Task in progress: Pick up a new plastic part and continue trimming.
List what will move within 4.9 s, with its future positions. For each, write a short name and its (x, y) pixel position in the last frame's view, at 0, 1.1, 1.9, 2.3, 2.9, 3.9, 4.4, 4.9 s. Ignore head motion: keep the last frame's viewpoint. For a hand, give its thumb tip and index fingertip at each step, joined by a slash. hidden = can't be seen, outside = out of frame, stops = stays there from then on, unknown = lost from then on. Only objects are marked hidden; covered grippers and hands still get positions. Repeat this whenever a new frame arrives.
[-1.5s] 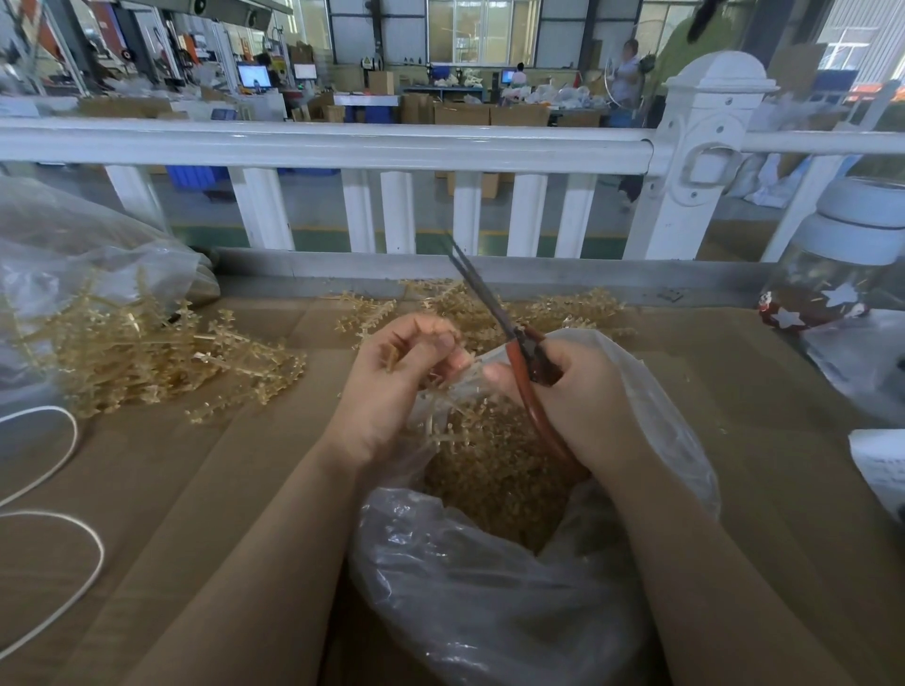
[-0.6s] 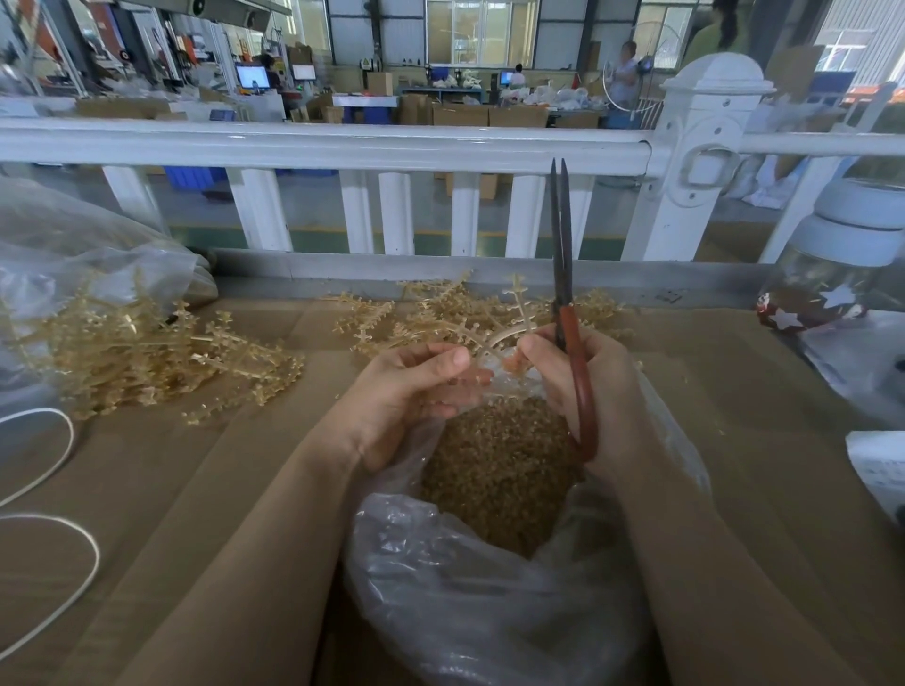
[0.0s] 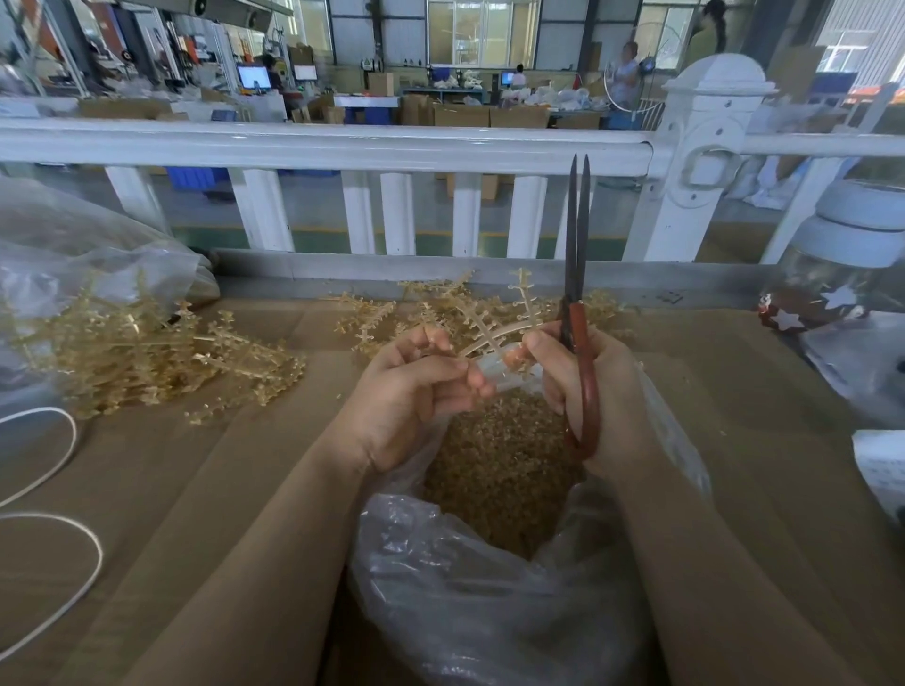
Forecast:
red-handled scissors: (574, 308) (539, 320) (490, 363) (500, 360) stops
gold plastic sprig: (495, 330) (494, 337) (423, 297) (422, 292) (419, 292) (419, 288) (419, 291) (424, 293)
left hand: (474, 372)/(455, 354) (491, 378)/(495, 369) (435, 329)/(430, 325) (437, 336)/(430, 323) (435, 334)/(426, 331) (429, 332)/(423, 324) (435, 337)/(431, 327) (441, 336)/(440, 326)
right hand: (530, 336)/(525, 346) (502, 355)/(504, 353) (451, 403)/(491, 374) (462, 399)/(507, 374) (459, 400)/(506, 374) (458, 394)/(505, 371) stops

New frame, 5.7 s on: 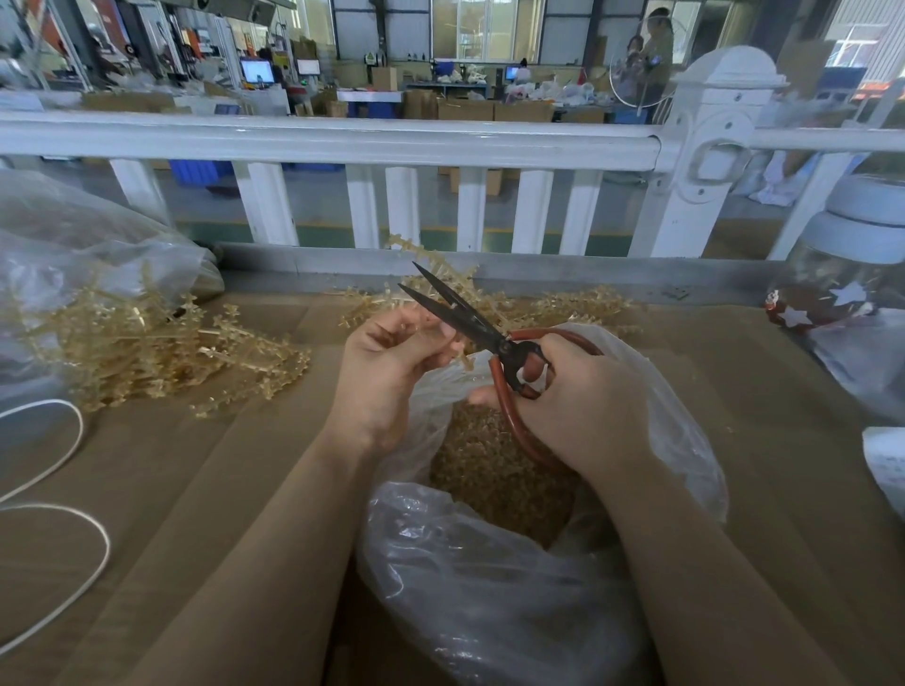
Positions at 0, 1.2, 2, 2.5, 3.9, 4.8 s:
gold plastic sprig: (438, 294) (448, 312) (450, 311) (453, 318) (459, 336) (457, 338)
left hand: (453, 334)/(449, 326) (451, 329)/(453, 342) (446, 327)/(453, 325) (444, 329)/(433, 321) (447, 332)/(453, 336) (433, 314)/(441, 317)

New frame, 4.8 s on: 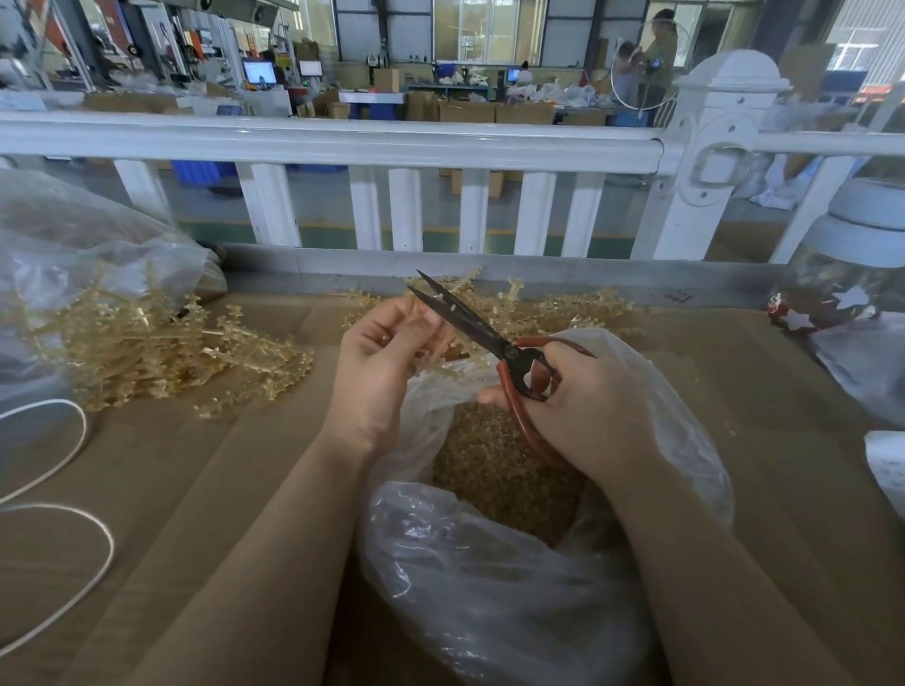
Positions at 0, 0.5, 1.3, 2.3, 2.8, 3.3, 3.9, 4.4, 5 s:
red-handled scissors: (513, 355) (512, 356) (510, 356) (527, 331) (525, 336) (525, 328) (567, 303) (548, 311) (509, 355)
gold plastic sprig: (461, 339) (458, 347) (455, 358) (470, 384) (479, 387) (480, 373) (487, 328) (449, 311) (405, 294)
left hand: (438, 316)/(446, 318) (441, 325)/(456, 324) (438, 329)/(451, 330) (473, 335)/(482, 340) (484, 339)/(490, 355) (472, 332)/(479, 334) (523, 385)/(519, 379) (450, 325)/(449, 323) (449, 335)/(451, 337)
right hand: (479, 386)/(522, 381) (479, 385)/(521, 378) (476, 387)/(524, 383) (494, 370)/(501, 373) (483, 385)/(492, 369) (486, 378)/(504, 361) (522, 342)/(537, 337) (508, 345)/(527, 344) (468, 395)/(522, 374)

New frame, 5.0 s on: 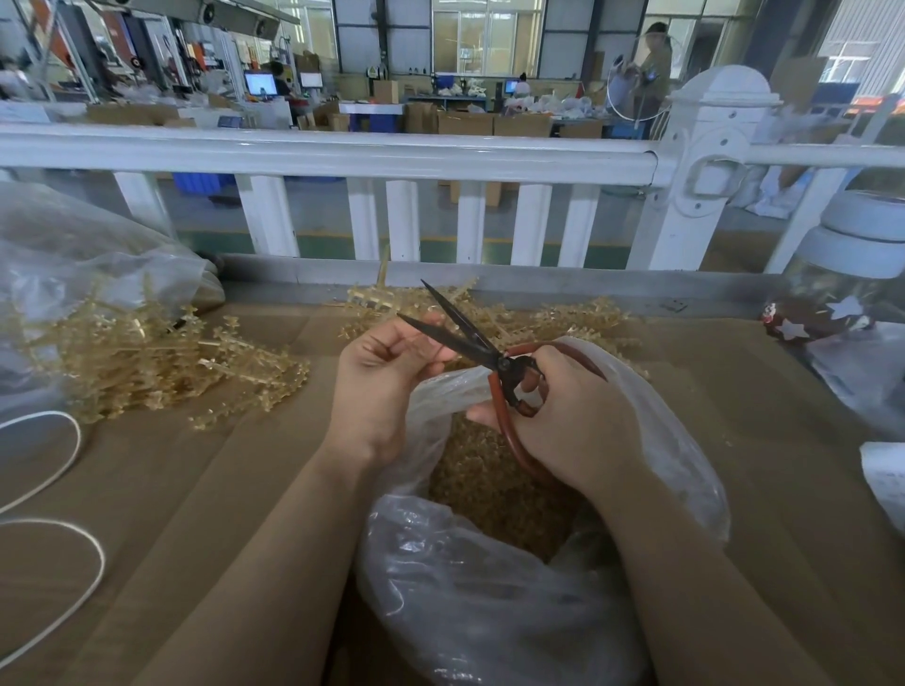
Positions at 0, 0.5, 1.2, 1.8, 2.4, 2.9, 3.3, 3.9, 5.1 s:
red-handled scissors: (505, 365) (504, 366) (506, 367) (506, 365) (514, 346) (521, 338) (516, 344) (508, 362) (504, 363)
gold plastic sprig: (400, 304) (400, 296) (416, 302) (437, 308) (437, 318) (463, 329) (462, 316) stops
left hand: (444, 345)/(446, 348) (437, 337)/(444, 341) (442, 345)/(452, 352) (444, 350)/(459, 349) (469, 362)/(475, 362) (492, 385)/(489, 368) (473, 351)/(474, 364) (440, 335)/(451, 345) (431, 331)/(443, 337)
right hand: (463, 405)/(518, 384) (468, 402)/(512, 387) (468, 403)/(521, 391) (471, 401)/(523, 394) (483, 370)/(503, 387) (495, 372)/(505, 375) (490, 367)/(503, 378) (474, 390)/(524, 379) (473, 388)/(508, 384)

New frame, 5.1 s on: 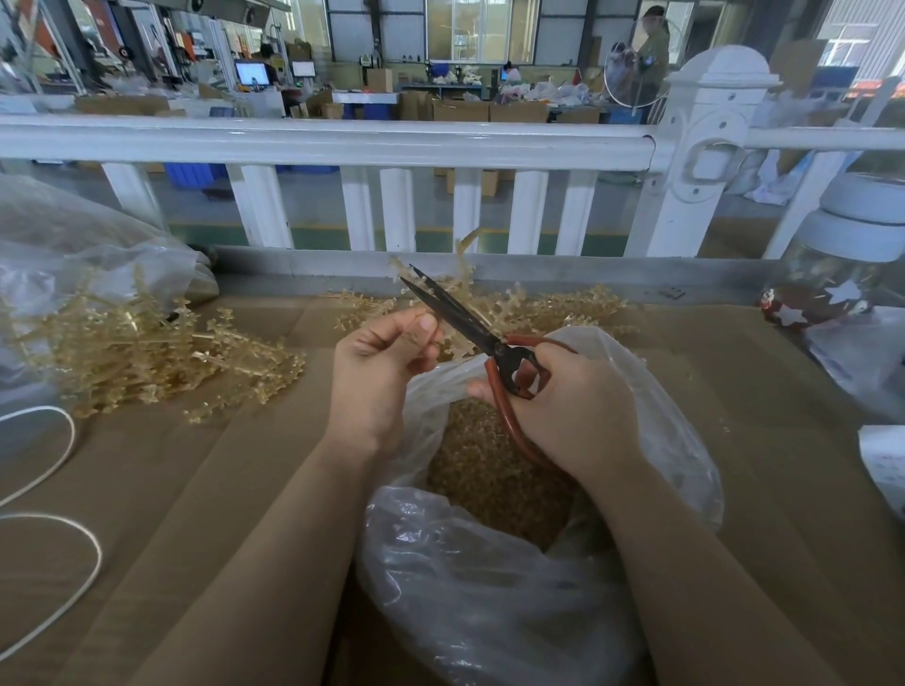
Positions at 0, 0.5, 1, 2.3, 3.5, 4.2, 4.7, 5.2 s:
red-handled scissors: (502, 352) (518, 327) (524, 325) (505, 354) (506, 357) (506, 351) (509, 340) (495, 359)
gold plastic sprig: (461, 301) (461, 309) (473, 316) (473, 323) (464, 326) (464, 331) (476, 338) (439, 327)
left hand: (428, 321)/(439, 327) (471, 351)/(480, 348) (463, 336)/(467, 338) (444, 333)/(451, 342) (422, 320)/(440, 320) (434, 324)/(451, 328) (448, 335)/(463, 338) (467, 351)/(472, 363)
right hand: (471, 378)/(506, 373) (493, 351)/(504, 374) (501, 350)/(510, 359) (474, 382)/(528, 386) (480, 375)/(516, 375) (476, 375)/(515, 376) (483, 373)/(495, 371) (477, 382)/(490, 384)

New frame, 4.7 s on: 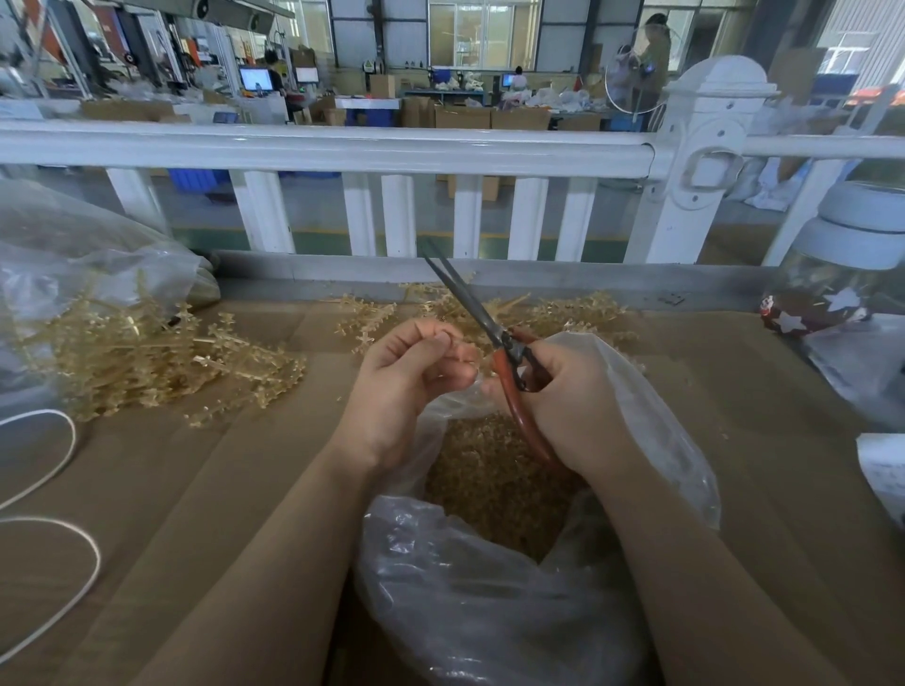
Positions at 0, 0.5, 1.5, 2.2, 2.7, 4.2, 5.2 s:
red-handled scissors: (506, 347) (492, 365) (522, 338) (502, 362) stops
gold plastic sprig: (474, 344) (437, 333) (407, 292) (394, 302) stops
left hand: (446, 341)/(460, 344) (464, 357)/(470, 369) (416, 315)/(427, 312) (427, 324)/(441, 319) (439, 337)/(450, 323) (447, 342)/(456, 343) (441, 340)/(446, 348)
right hand: (480, 379)/(492, 377) (474, 388)/(488, 389) (491, 362)/(515, 359) (472, 392)/(506, 368) (471, 395)/(510, 373) (468, 388)/(518, 381) (467, 386)/(511, 383)

